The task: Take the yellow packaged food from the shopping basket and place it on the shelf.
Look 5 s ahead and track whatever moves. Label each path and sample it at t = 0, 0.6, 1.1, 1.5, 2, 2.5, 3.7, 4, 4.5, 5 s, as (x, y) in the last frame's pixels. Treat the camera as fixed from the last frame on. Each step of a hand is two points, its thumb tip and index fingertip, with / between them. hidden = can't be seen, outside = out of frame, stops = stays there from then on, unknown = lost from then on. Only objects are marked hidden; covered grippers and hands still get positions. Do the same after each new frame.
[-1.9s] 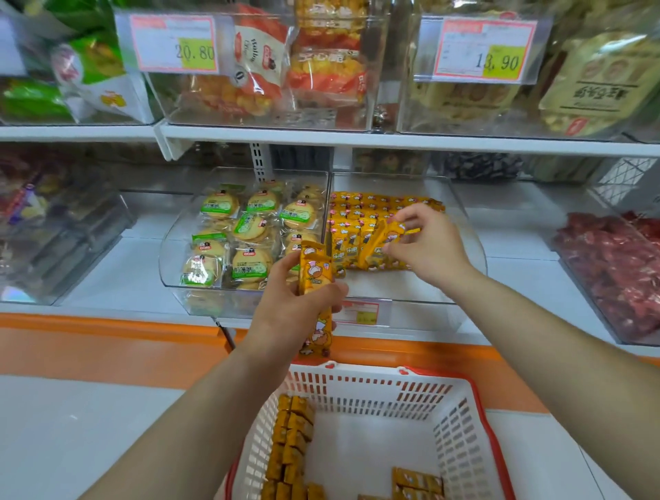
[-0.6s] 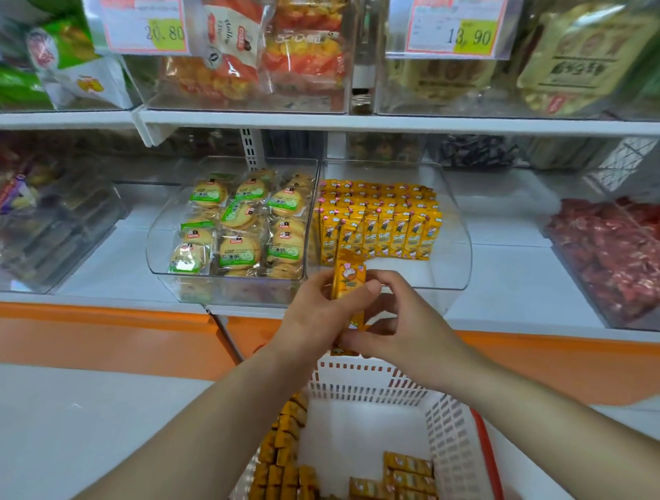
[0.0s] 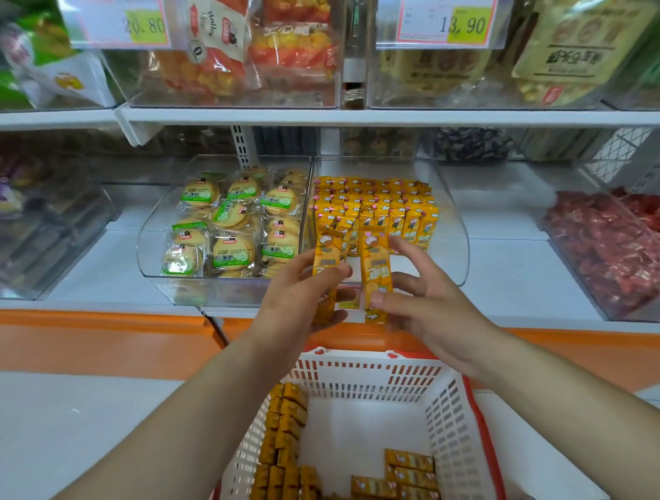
yellow snack packet: (375, 273) (365, 232) (354, 239) stops
yellow snack packet: (327, 273) (289, 251) (287, 249) (330, 269) (359, 296) (371, 250) (372, 244) stops
yellow snack packet: hidden hidden hidden hidden hidden hidden hidden hidden (320, 398) (350, 408)
left hand: (346, 266)/(343, 257) (298, 262)/(284, 235) (292, 262)/(282, 240) (335, 279)/(329, 257) (368, 280)/(355, 266) (344, 249)/(332, 234) (357, 367)/(351, 352) (309, 424)/(304, 401) (306, 416)/(303, 393) (322, 437)/(322, 410)
right hand: (365, 299)/(375, 242) (364, 229)/(370, 204) (353, 234)/(367, 213) (378, 264)/(372, 232) (375, 294)/(372, 296) (375, 241)/(378, 212) (366, 357)/(368, 348) (377, 434)/(380, 419) (396, 461)/(400, 456) (386, 476)/(399, 468)

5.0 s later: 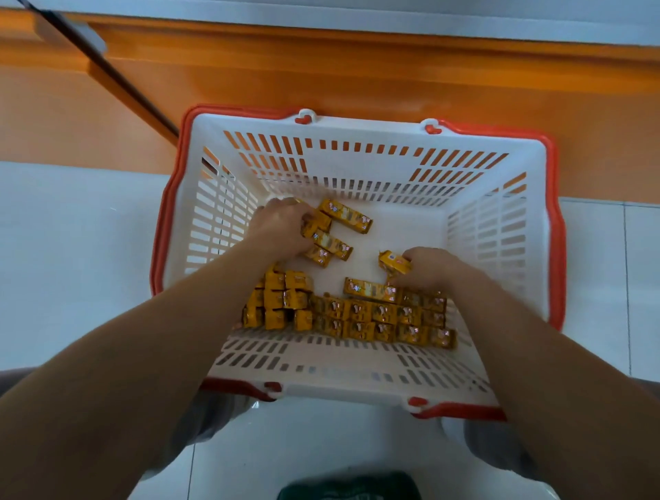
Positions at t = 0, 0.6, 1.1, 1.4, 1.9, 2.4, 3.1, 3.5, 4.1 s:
yellow snack packet: (394, 263) (387, 231) (377, 234) (373, 229) (400, 179) hidden hidden hidden outside
yellow snack packet: hidden (381, 260) (367, 267) (358, 258) (371, 244) hidden hidden hidden hidden
yellow snack packet: hidden hidden (314, 213) (333, 225) (360, 188) hidden hidden hidden hidden
yellow snack packet: hidden hidden hidden (331, 239) (341, 200) hidden hidden hidden hidden
left hand: (313, 242)/(314, 212) (314, 235)/(317, 198) (314, 234)/(314, 195) (334, 245)/(323, 209) (376, 196)/(349, 173) unknown
right hand: (388, 281)/(404, 275) (371, 244)/(378, 246) (359, 248)/(364, 245) (356, 241)/(356, 239) (373, 203)/(360, 189) unknown

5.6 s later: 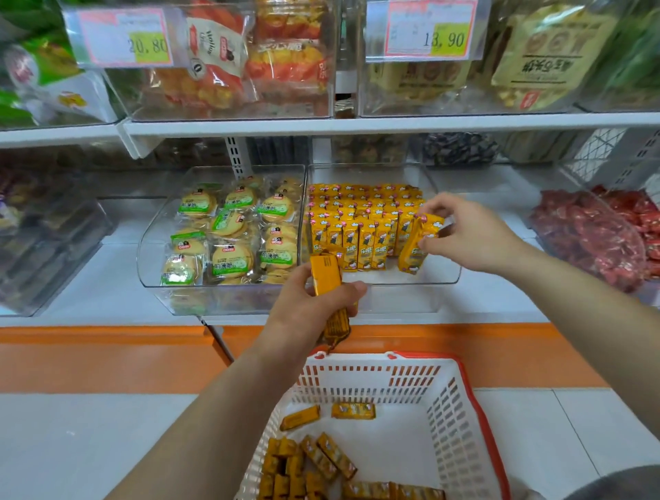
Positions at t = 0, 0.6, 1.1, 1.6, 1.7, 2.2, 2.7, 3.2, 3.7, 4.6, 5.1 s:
yellow snack packet: (418, 244) (394, 246) (400, 243) (400, 243) (400, 243) (400, 243) (400, 243) (400, 243) hidden hidden hidden
yellow snack packet: (330, 294) (335, 297) (347, 306) (388, 302) (393, 306) (398, 334) (424, 237) (417, 241) hidden hidden (427, 274)
yellow snack packet: hidden hidden hidden (363, 306) (360, 301) (338, 288) (346, 291) (352, 288) (367, 289) (392, 301) (501, 212)
left hand: (364, 283)/(346, 272) (363, 281)/(343, 262) (379, 296)/(354, 274) (413, 321)/(373, 280) (404, 317)/(373, 278) (386, 297)/(358, 273) (356, 295)/(351, 269) (358, 290)/(353, 268) (375, 294)/(368, 274) (403, 303)/(388, 277) (428, 255)/(435, 248)
right hand: (416, 245)/(418, 218) (394, 239)/(390, 222) (396, 278)/(393, 276) (393, 277)/(397, 273) (404, 270)/(403, 264) (380, 331)/(372, 298) (431, 243)/(440, 221) (424, 230)/(417, 221) (389, 260)/(385, 251) (388, 287)/(384, 260) (500, 191)/(504, 185)

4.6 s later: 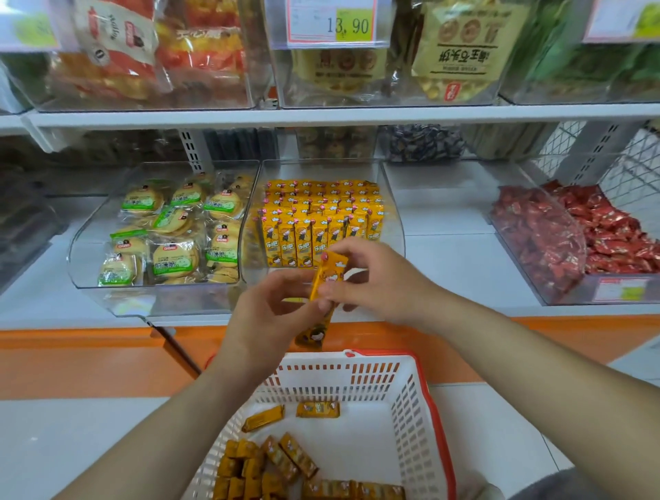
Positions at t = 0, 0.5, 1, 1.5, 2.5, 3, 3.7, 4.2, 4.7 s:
yellow snack packet: hidden (376, 270) (377, 270) (374, 242) (361, 240) stops
yellow snack packet: (322, 299) (434, 207) (435, 230) (432, 223) (392, 207) (374, 233) (376, 240) stops
left hand: (327, 301)/(320, 274) (377, 251)/(384, 244) (372, 287)/(380, 261) (373, 234)/(385, 223) (361, 236)/(363, 213) (358, 233)/(350, 207) (356, 258)/(358, 196) (355, 254)/(362, 198) (369, 256)/(371, 194)
right hand: (316, 284)/(316, 257) (432, 186)/(436, 179) (433, 208)/(435, 207) (435, 201)/(436, 203) (387, 202)/(390, 180) (370, 231)/(369, 211) (375, 258)/(398, 194) (375, 257)/(392, 201) (376, 256)/(393, 200)

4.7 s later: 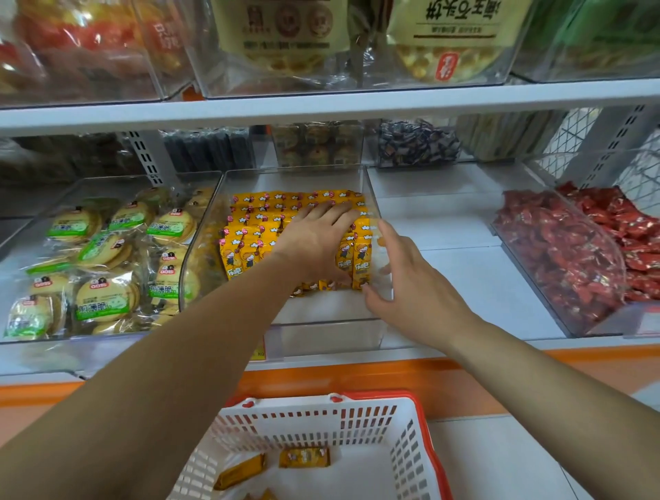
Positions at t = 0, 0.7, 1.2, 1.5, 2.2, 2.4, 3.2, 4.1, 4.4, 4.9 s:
yellow snack packet: hidden hidden hidden outside outside outside (290, 468) (221, 345) (220, 268) (221, 283)
yellow snack packet: hidden hidden hidden hidden (274, 490) (286, 486) (260, 448) (98, 331) (66, 324) (62, 327)
yellow snack packet: hidden hidden hidden hidden hidden hidden hidden (132, 388) (98, 380) (89, 385)
left hand: (355, 280)/(355, 206) (311, 377)/(310, 352) outside outside/(252, 482) (277, 485)/(258, 476) (287, 492)/(274, 468) (277, 446)/(261, 432) (118, 331)/(130, 315) (66, 322)/(106, 297) (46, 328)/(103, 295)
right hand: (360, 285)/(378, 215) (340, 312)/(339, 261) outside outside outside outside/(294, 497) (274, 475)/(272, 464) (217, 314)/(242, 273) (217, 256)/(228, 227) (220, 276)/(237, 251)

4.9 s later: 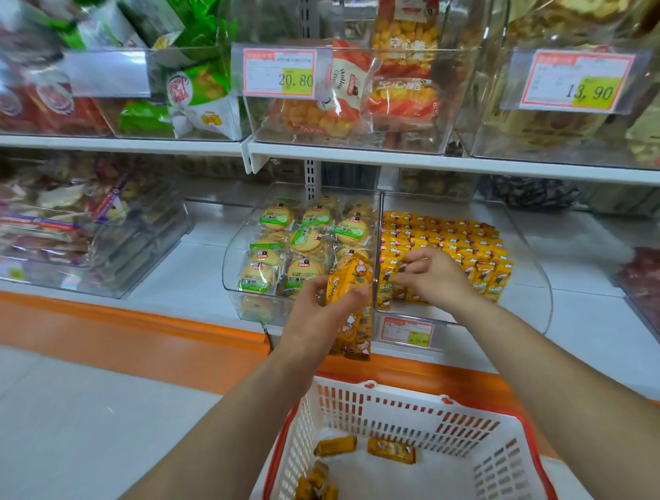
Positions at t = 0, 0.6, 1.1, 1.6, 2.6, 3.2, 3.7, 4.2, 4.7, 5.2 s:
yellow snack packet: (388, 280) (412, 285) stops
yellow snack packet: (351, 289) (420, 314) (440, 311) (422, 340) (403, 286) (408, 288) (413, 289) stops
yellow snack packet: (359, 330) (423, 362) (422, 350) (393, 339) (372, 323) (397, 317) (450, 271) (418, 289) (424, 291) (433, 293)
yellow snack packet: hidden hidden (404, 327) (373, 317) (352, 314) (377, 310) (367, 304) (372, 308) (407, 311) (475, 264)
left hand: (373, 287)/(344, 273) (450, 329)/(412, 299) (465, 334)/(411, 301) (423, 300)/(382, 287) (376, 313)/(353, 286) (399, 310)/(377, 282) (390, 296)/(370, 277) (390, 299)/(375, 282) (427, 316)/(403, 284) (392, 293)/(363, 266)
right hand: (391, 275)/(403, 258) (438, 299)/(430, 287) (459, 294)/(458, 282) (424, 357)/(410, 289) (406, 280)/(408, 263) (401, 285)/(390, 270) (451, 260)/(460, 242) (419, 276)/(426, 258) (419, 286)/(411, 272) (471, 255)/(488, 238)

